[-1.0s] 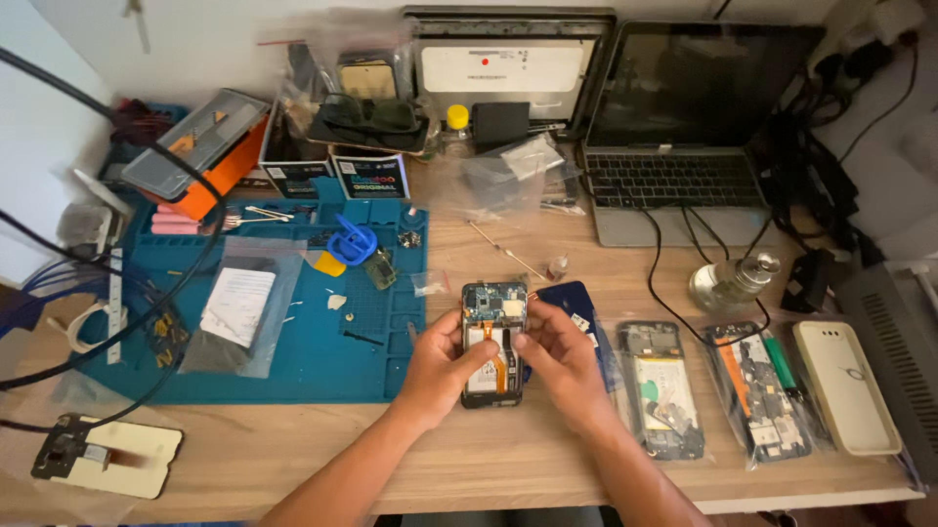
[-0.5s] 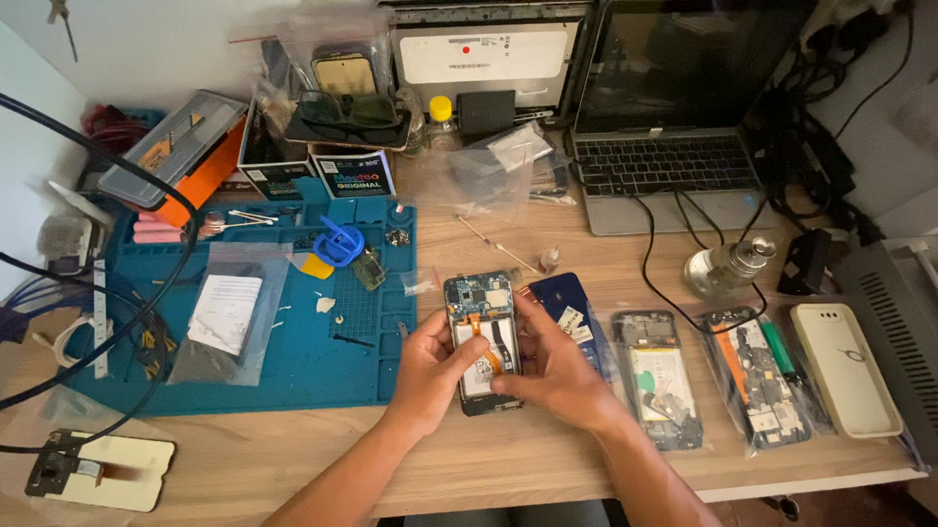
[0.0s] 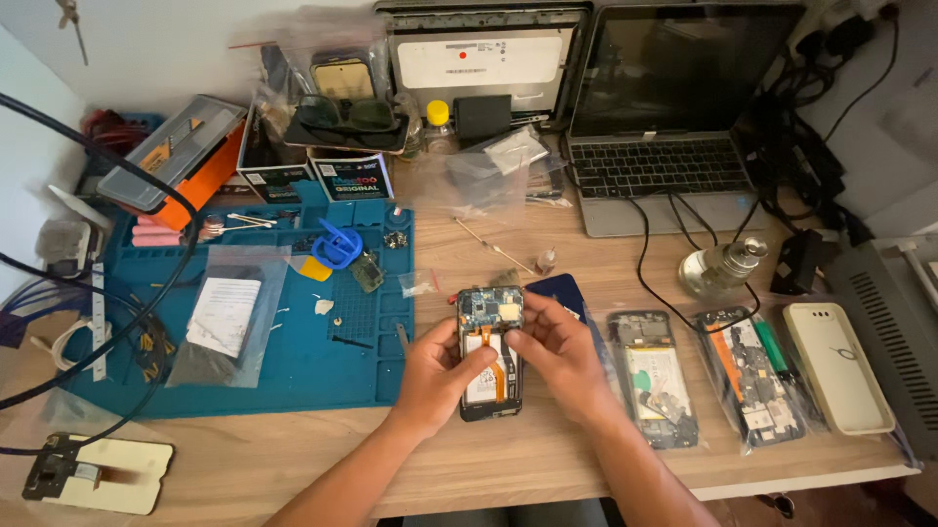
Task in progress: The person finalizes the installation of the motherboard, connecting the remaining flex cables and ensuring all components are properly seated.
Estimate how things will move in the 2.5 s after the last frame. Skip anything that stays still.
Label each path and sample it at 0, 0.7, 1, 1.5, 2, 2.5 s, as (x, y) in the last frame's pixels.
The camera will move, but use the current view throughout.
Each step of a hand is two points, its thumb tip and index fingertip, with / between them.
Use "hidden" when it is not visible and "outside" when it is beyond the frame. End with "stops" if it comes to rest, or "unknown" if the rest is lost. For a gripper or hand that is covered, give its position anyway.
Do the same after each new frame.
left hand: (503, 352)/(492, 326) (505, 362)/(499, 351) (505, 361)/(504, 344) stops

